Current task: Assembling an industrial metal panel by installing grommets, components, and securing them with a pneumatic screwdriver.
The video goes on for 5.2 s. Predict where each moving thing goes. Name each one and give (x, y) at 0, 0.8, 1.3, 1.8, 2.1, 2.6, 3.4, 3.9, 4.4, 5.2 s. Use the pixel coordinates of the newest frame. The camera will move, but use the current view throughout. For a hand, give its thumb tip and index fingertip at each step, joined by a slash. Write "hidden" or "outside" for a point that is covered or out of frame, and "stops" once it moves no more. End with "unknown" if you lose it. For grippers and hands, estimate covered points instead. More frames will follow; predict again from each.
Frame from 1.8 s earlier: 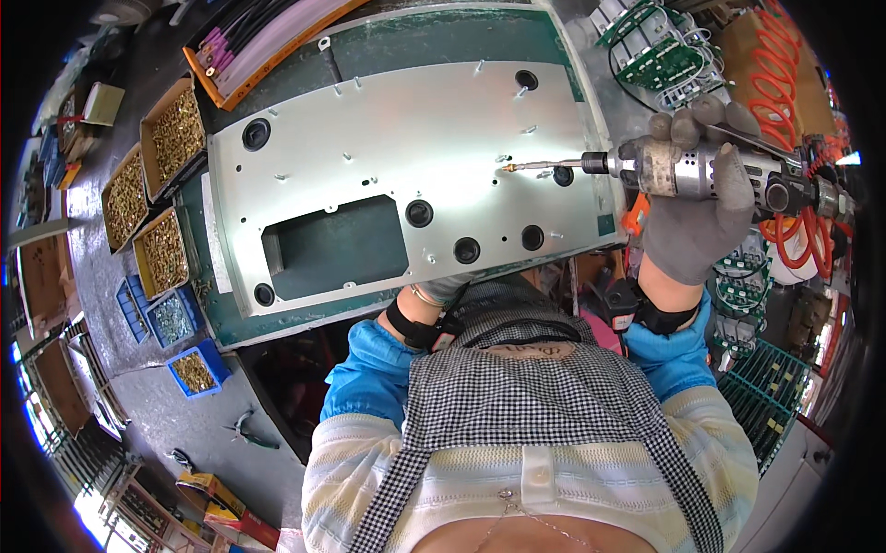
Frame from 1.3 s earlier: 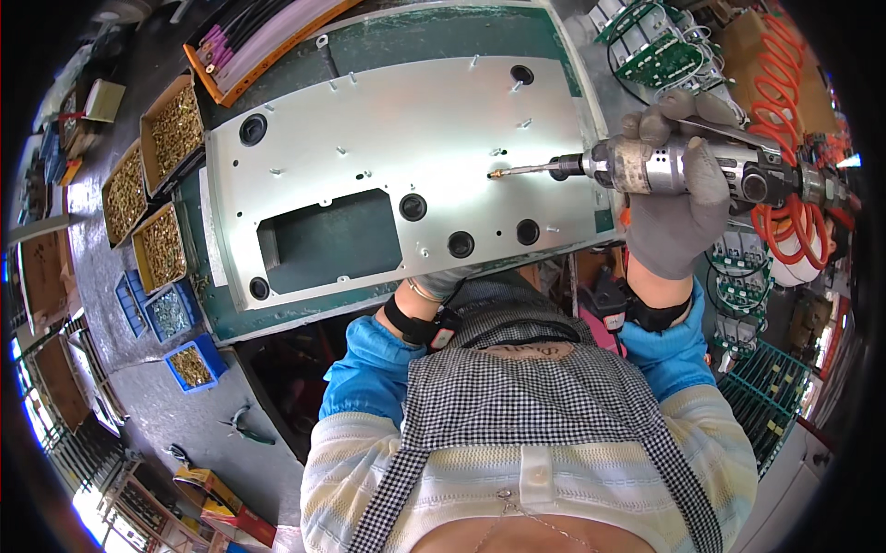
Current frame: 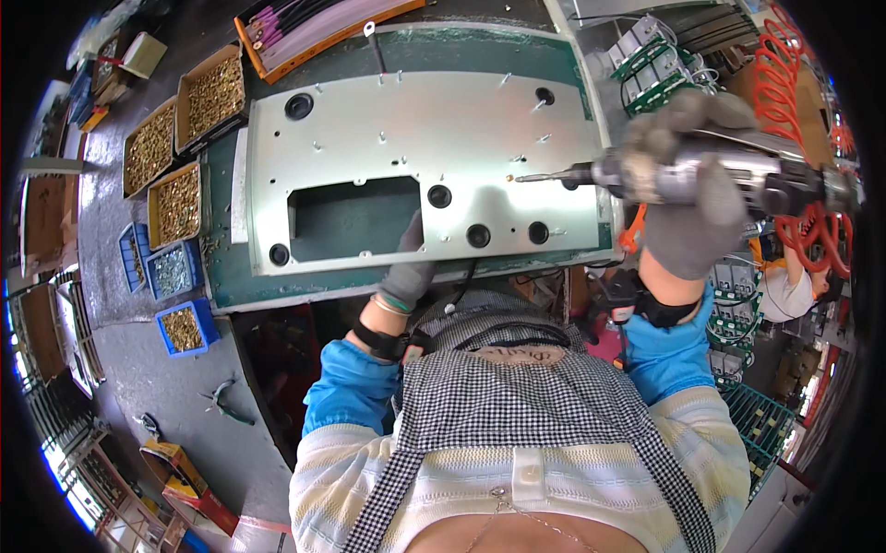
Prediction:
pneumatic screwdriver: (685, 176) (623, 289) (653, 261) (723, 250) (704, 227) (682, 200) (678, 196) (677, 199) (680, 202) (687, 208)
small brass fastener: hidden hidden hidden (550, 191) (548, 198) (527, 195) (525, 192) (526, 191) (529, 193) (531, 206)
component with red and black cables: hidden hidden hidden hidden hidden (530, 275) (540, 267) (549, 261) (544, 267) hidden
left hand: (453, 242)/(448, 216) (463, 313)/(483, 285) (479, 297)/(490, 251) (491, 257)/(502, 231) (506, 254)/(513, 230) (502, 250)/(510, 242) (510, 264)/(518, 250) (509, 245)/(513, 235) (512, 264)/(516, 253) (504, 244)/(517, 241)
right hand: (698, 160)/(707, 95) (653, 277)/(661, 216) (679, 237)/(676, 191) (756, 249)/(762, 212) (732, 222)/(732, 190) (709, 188)/(711, 153) (702, 186)/(703, 148) (699, 190)/(698, 153) (709, 186)/(705, 152) (724, 194)/(708, 157)

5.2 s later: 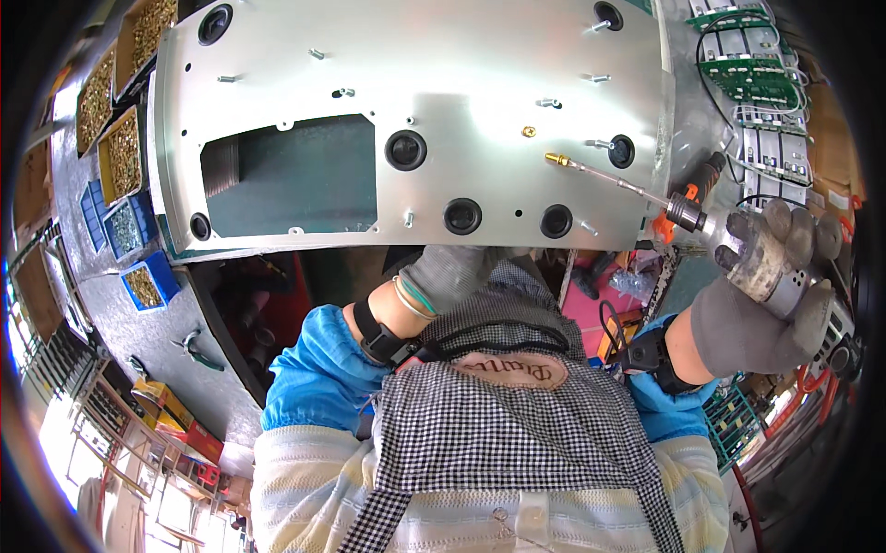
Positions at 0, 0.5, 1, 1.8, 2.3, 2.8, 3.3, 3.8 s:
pneumatic screwdriver: (773, 276) (769, 280) (769, 295) (692, 404) (786, 391) (775, 288) (802, 323) (777, 118)
small brass fastener: (555, 158) (536, 212) (532, 203) (520, 208) stops
left hand: (506, 217)/(526, 210) (506, 209)/(522, 209) (518, 212)/(522, 199) (516, 197)/(522, 184) (516, 259)/(520, 190) (531, 265)/(550, 194) (530, 278)/(553, 206) (527, 267)/(549, 193)

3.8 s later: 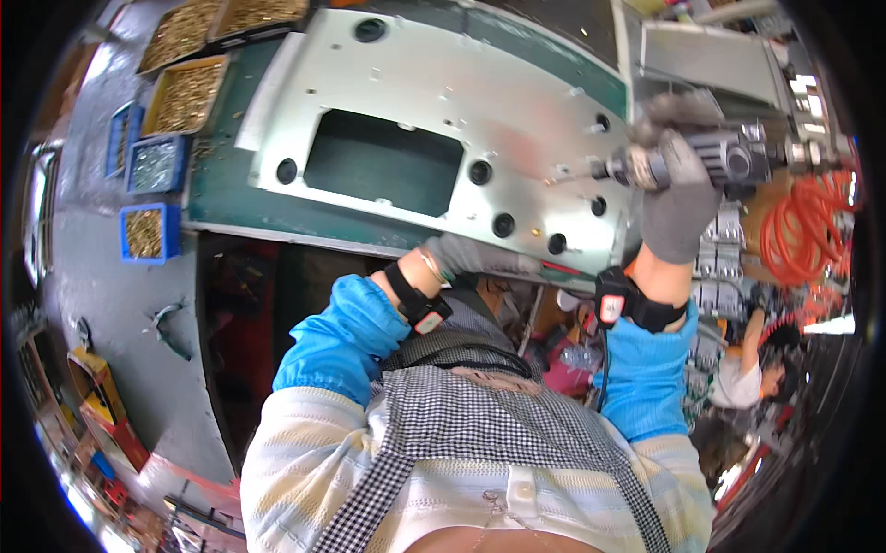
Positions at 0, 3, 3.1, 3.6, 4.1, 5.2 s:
pneumatic screwdriver: (685, 162) (693, 199) (694, 197) (697, 200) (696, 191) (687, 183)
left hand: (528, 285)/(545, 236) (506, 191)/(516, 181) (510, 191)/(520, 181) (536, 181)/(544, 171) stops
right hand: (662, 146)/(672, 115) (648, 164)/(668, 142) (654, 166)/(672, 139) (669, 176)/(692, 146) (671, 170)/(685, 140) (655, 160)/(667, 125)

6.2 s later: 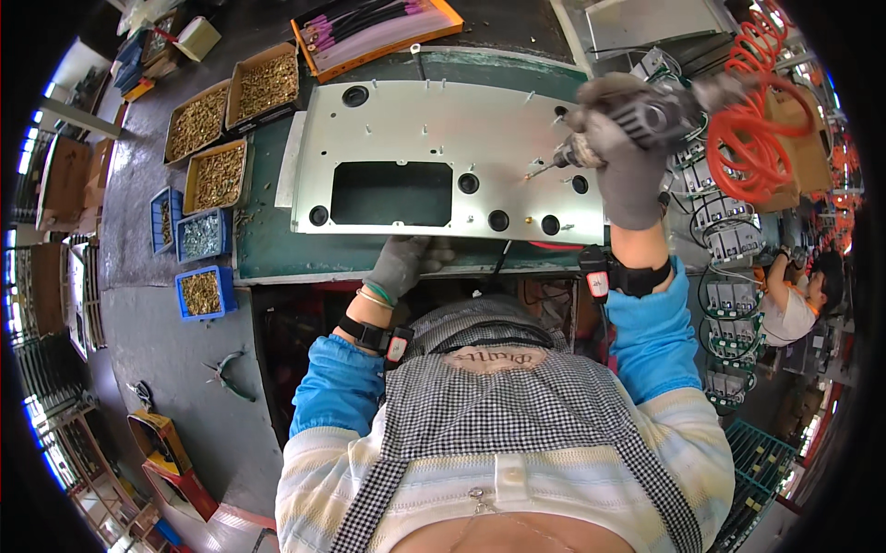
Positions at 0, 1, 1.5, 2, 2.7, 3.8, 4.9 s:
pneumatic screwdriver: (634, 124) (625, 146) (619, 137) (621, 134) (615, 153) (598, 136) (605, 99)
left hand: (434, 231)/(438, 231) (495, 235)/(494, 224) (510, 220)/(505, 215) (508, 217)/(501, 210) (518, 246)/(517, 238) (509, 246)/(511, 237) (420, 235)/(401, 219)
right hand: (592, 118)/(598, 84) (584, 179)/(568, 135) (592, 155)/(579, 109) (591, 154)/(580, 111) (579, 177)/(564, 133) (571, 171)/(554, 125) (581, 100)/(567, 61)

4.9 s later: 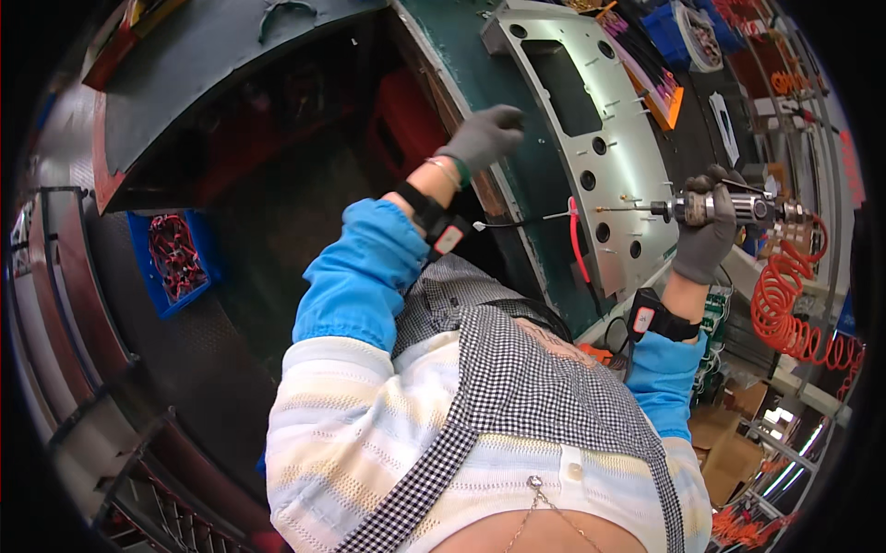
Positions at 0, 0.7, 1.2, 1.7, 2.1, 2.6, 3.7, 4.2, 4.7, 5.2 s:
pneumatic screwdriver: (727, 209) (720, 227) (725, 209) (726, 222) (726, 224) (725, 207) (717, 200) (716, 192) (702, 205) (753, 232)
left hand: (519, 137)/(519, 120) (511, 151)/(520, 152) (545, 196)/(546, 195) (574, 209)/(574, 199) (574, 209)/(577, 197) (545, 220)/(557, 220) (539, 217)/(552, 218) (544, 207)/(553, 200) (399, 122)/(404, 117) outside
right hand: (720, 189)/(731, 171) (706, 208)/(724, 188) (705, 186)/(714, 174) (714, 199)/(729, 188) (713, 201)/(730, 191) (706, 184)/(721, 171) (691, 184)/(705, 164) (692, 181)/(708, 158) (673, 190)/(691, 168) (721, 213)/(739, 201)

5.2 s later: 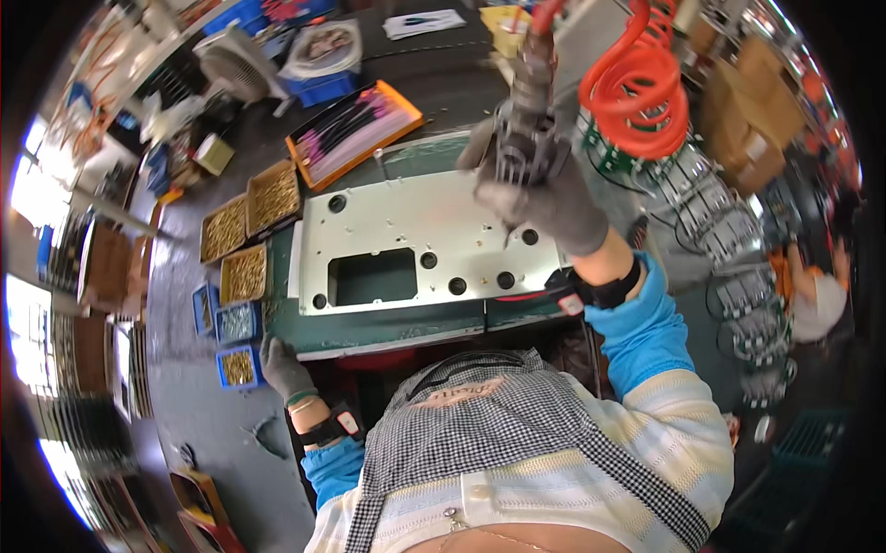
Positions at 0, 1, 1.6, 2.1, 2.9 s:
pneumatic screwdriver: (523, 145) (568, 207) hidden hidden hidden
left hand: (274, 338)/(269, 329) (290, 271)/(294, 263) (313, 387)/(307, 380) (354, 463)/(351, 457) (441, 534)/(444, 532)
right hand: (497, 196)/(486, 165) (566, 233)/(563, 221) (553, 231)/(546, 218) (483, 326)/(472, 311) (398, 414)/(383, 410)

